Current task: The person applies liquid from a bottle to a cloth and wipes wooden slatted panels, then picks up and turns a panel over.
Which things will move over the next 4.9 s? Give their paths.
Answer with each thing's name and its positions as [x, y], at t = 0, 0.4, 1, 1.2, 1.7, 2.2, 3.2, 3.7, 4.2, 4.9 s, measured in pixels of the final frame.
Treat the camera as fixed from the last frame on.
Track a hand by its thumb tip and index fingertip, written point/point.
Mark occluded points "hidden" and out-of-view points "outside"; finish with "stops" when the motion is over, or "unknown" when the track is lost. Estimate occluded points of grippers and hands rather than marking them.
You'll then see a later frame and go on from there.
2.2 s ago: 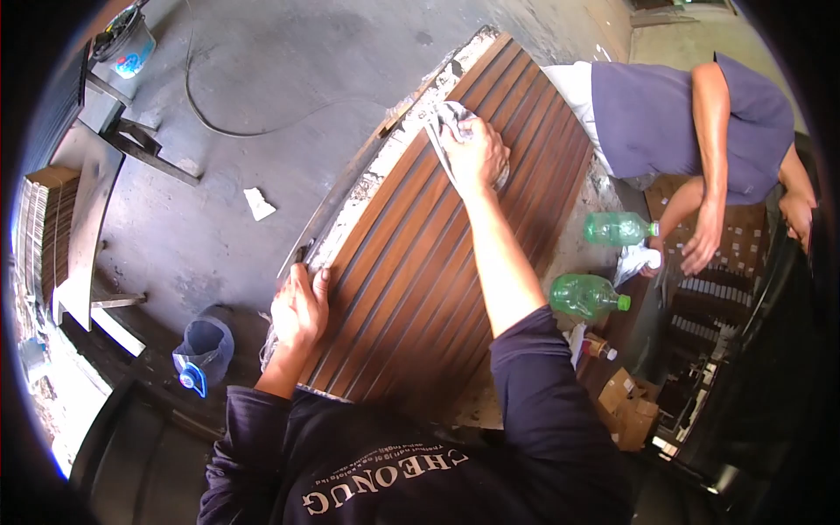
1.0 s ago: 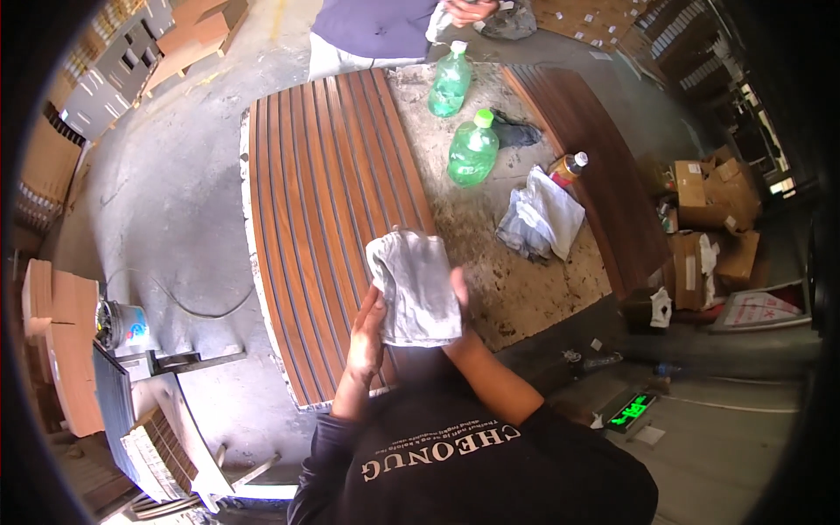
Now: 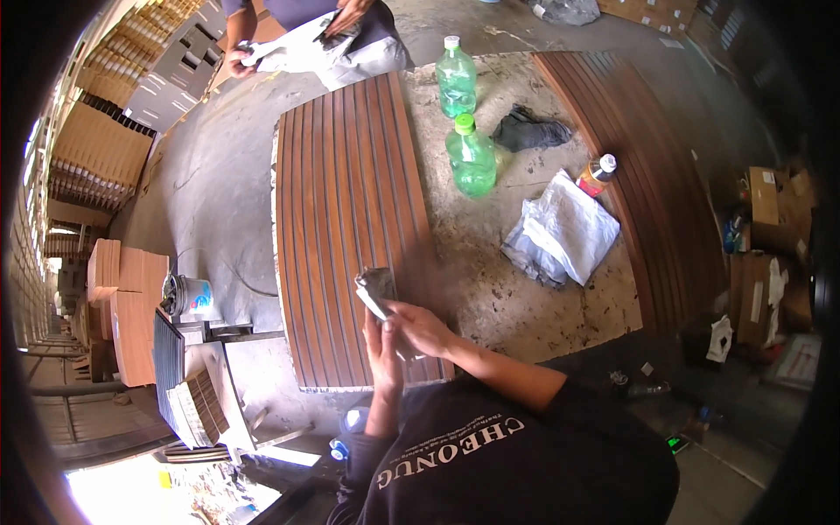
stained white wiping cloth: [381, 299] [417, 284] [426, 285] [422, 296] [415, 294] [399, 298] [391, 314] stops
blue-grey rag: [532, 249] [532, 249] [532, 249] [532, 249] [532, 249] [532, 249] [536, 245] [539, 262] [535, 251] [511, 242]
clean white cloth: [572, 226] [572, 226] [572, 226] [572, 226] [572, 226] [572, 226] [588, 219] stops
left hand: [385, 321]/[374, 301] [396, 304]/[422, 295] [400, 308]/[419, 307] [370, 310]/[390, 300] [333, 319]/[349, 303] [399, 314]/[395, 309] [378, 308]/[386, 307] stops
right hand: [388, 320]/[373, 307] [419, 313]/[429, 275] [426, 290]/[422, 285] [451, 273]/[436, 271] [472, 261]/[452, 262] [422, 298]/[401, 301] [546, 251]/[555, 238] [581, 241]/[520, 216] [562, 247]/[545, 238] [470, 257]/[501, 199]

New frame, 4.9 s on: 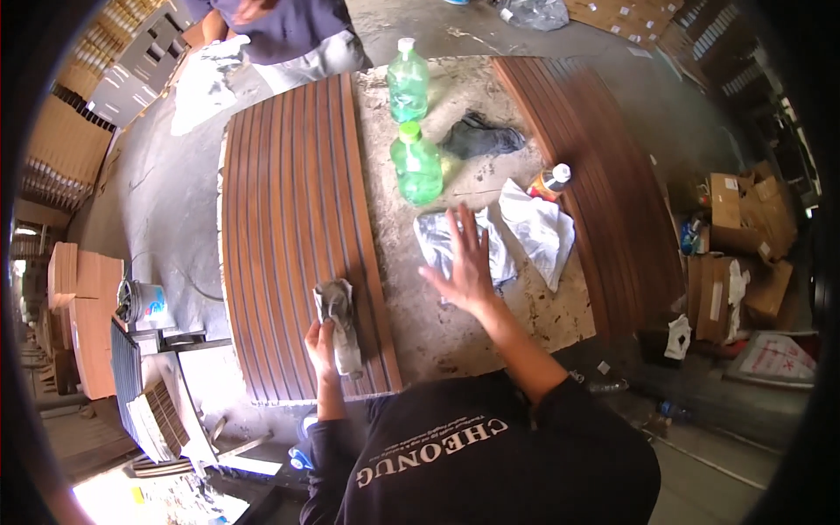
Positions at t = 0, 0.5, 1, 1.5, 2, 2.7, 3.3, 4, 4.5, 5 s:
stained white wiping cloth: [339, 324] [301, 350] [275, 339] [286, 326] [295, 328] [278, 318] [251, 297] [248, 300] [237, 216] [242, 183]
green bottle with green cap: [416, 165] [430, 174] [320, 334] [301, 352] [301, 349] [294, 329] [313, 248] stops
left hand: [328, 322]/[334, 321] [287, 347]/[297, 330] [258, 338]/[268, 323] [282, 331]/[285, 324] [289, 333]/[293, 327] [271, 326]/[281, 313] [284, 312]/[264, 281] [275, 291]/[229, 269] [241, 195]/[218, 196] [245, 162]/[230, 159]
right hand: [419, 268]/[451, 210] [423, 178]/[448, 153] [333, 341]/[337, 298] [307, 356]/[321, 318] [304, 353]/[324, 313] [307, 340]/[310, 296] [333, 273]/[361, 240] [295, 271]/[292, 248] [297, 272]/[290, 248] [295, 279]/[290, 253]

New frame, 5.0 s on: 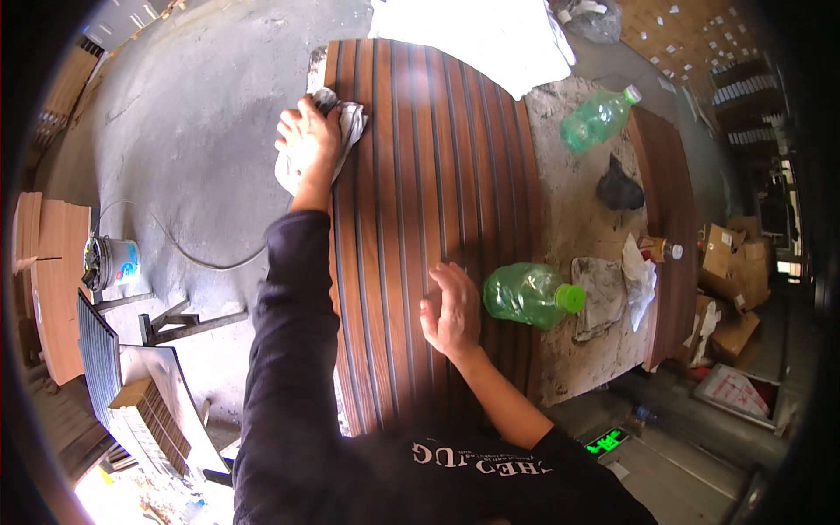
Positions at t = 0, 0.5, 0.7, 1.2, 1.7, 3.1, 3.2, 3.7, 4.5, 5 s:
stained white wiping cloth: [322, 142] [326, 232] [315, 152] [348, 400] [348, 388] [333, 356] [338, 369] [340, 374] [324, 111] [327, 135]
left hand: [333, 114]/[307, 103] [338, 209]/[324, 187] [327, 125]/[319, 109] [364, 385]/[355, 367] [360, 377]/[348, 361] [343, 337]/[327, 322] [347, 355]/[333, 337] [351, 359]/[334, 345] [348, 82]/[339, 73] [360, 109]/[347, 98]

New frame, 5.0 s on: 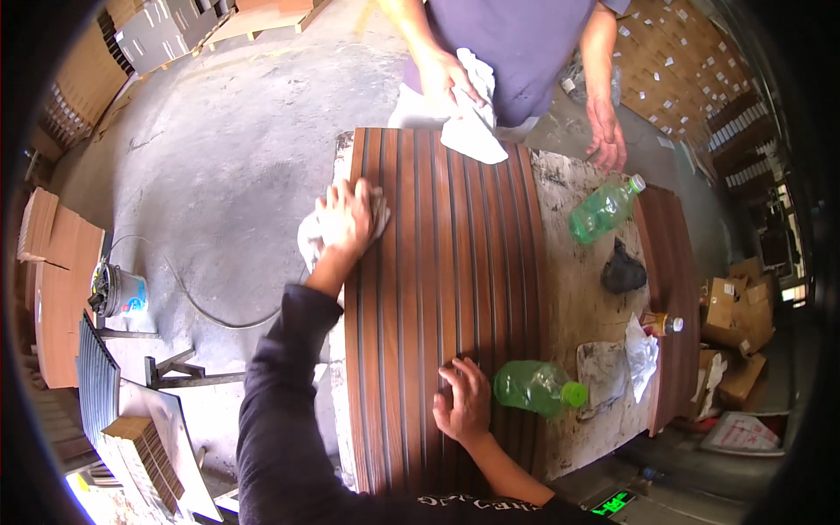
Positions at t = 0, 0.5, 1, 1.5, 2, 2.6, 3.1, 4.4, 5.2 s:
stained white wiping cloth: [341, 226] [347, 173] [335, 236] [365, 495] [358, 323] [347, 283] [357, 522] [366, 497] [420, 464]
green bottle with green cap: [537, 388] [537, 388] [537, 388] [537, 388] [537, 388] [537, 388] [537, 388] [531, 373] [478, 475]
left hand: [374, 201]/[361, 189] [368, 149]/[359, 139] [356, 210]/[348, 198] [381, 482]/[378, 467] [376, 299]/[366, 283] [371, 259]/[365, 244] [359, 504]/[355, 492] [340, 504]/[356, 474] [403, 460]/[424, 450]
right hand: [439, 396]/[443, 373] [438, 401]/[442, 378] [436, 396]/[438, 374] [435, 384]/[440, 364] [436, 389]/[439, 370] [436, 391]/[440, 371] [457, 477]/[466, 458] [515, 386]/[551, 348] [472, 486]/[474, 444]

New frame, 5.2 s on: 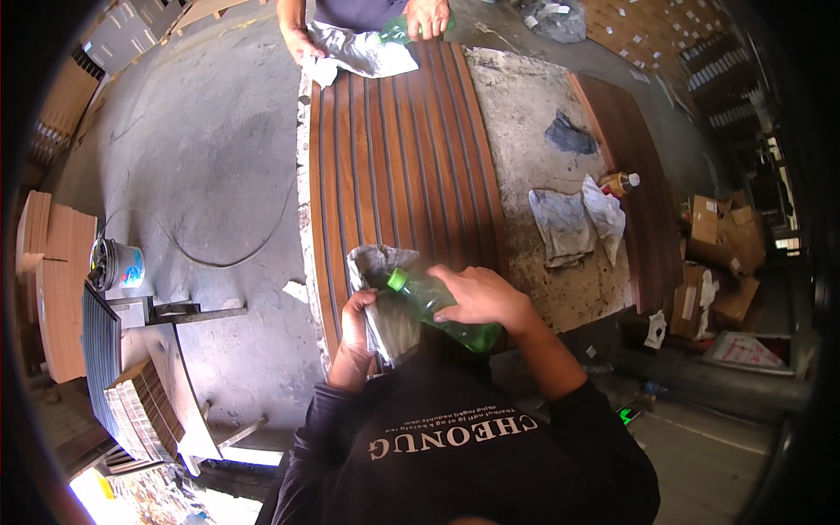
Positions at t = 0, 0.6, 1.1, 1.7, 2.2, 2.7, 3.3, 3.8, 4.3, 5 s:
stained white wiping cloth: [385, 299] [378, 293] [358, 194] [356, 137] [343, 128] [347, 285] [370, 299] [357, 247] [357, 250] [389, 355]
green bottle with green cap: [444, 308] [440, 298] [471, 191] [468, 220] [458, 207] [470, 189] [466, 185] [450, 189] [444, 193] [461, 181]
left hand: [367, 294]/[388, 284] [359, 287]/[376, 279] [394, 188]/[369, 157] [383, 134]/[379, 112] [377, 134]/[370, 109] [378, 299]/[368, 265] [396, 296]/[388, 266] [387, 239]/[378, 214] [389, 242]/[375, 219] [402, 341]/[380, 327]
right hand: [438, 319]/[435, 272] [435, 310]/[427, 263] [466, 206]/[494, 171] [455, 235]/[478, 217] [449, 225]/[474, 205] [456, 209]/[490, 192] [451, 209]/[479, 183] [444, 217]/[469, 189] [442, 220]/[467, 190] [452, 212]/[478, 175]

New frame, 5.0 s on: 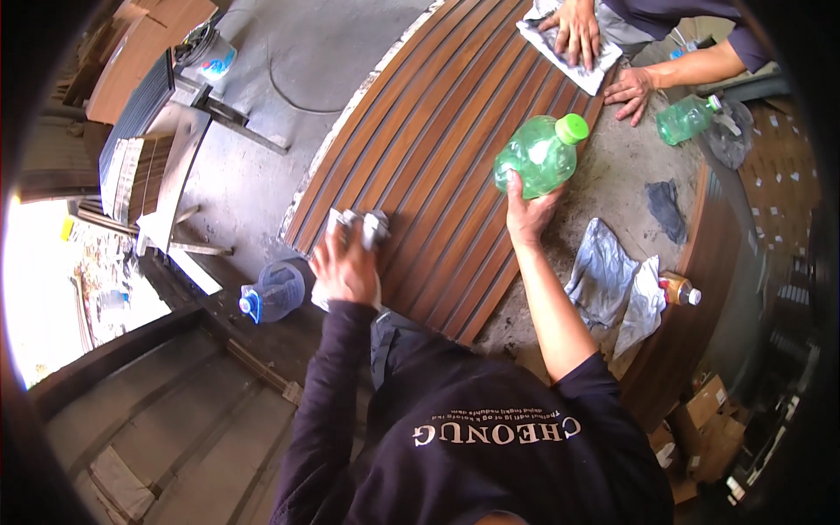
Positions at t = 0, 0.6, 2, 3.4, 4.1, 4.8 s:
stained white wiping cloth: [349, 256] [341, 269] [419, 283] [407, 321] [430, 283] [433, 274]
green bottle with green cap: [538, 156] [543, 153] [546, 152] [531, 151] [538, 277] [510, 308]
left hand: [371, 254]/[362, 224] [366, 268]/[356, 240] [428, 287]/[435, 261] [416, 324]/[425, 298] [417, 253]/[446, 246] [415, 272]/[432, 262]
right hand: [508, 175]/[558, 164] [514, 170]/[564, 160] [511, 169]/[559, 159] [500, 169]/[543, 160] [538, 294]/[558, 280] [518, 327]/[535, 301]

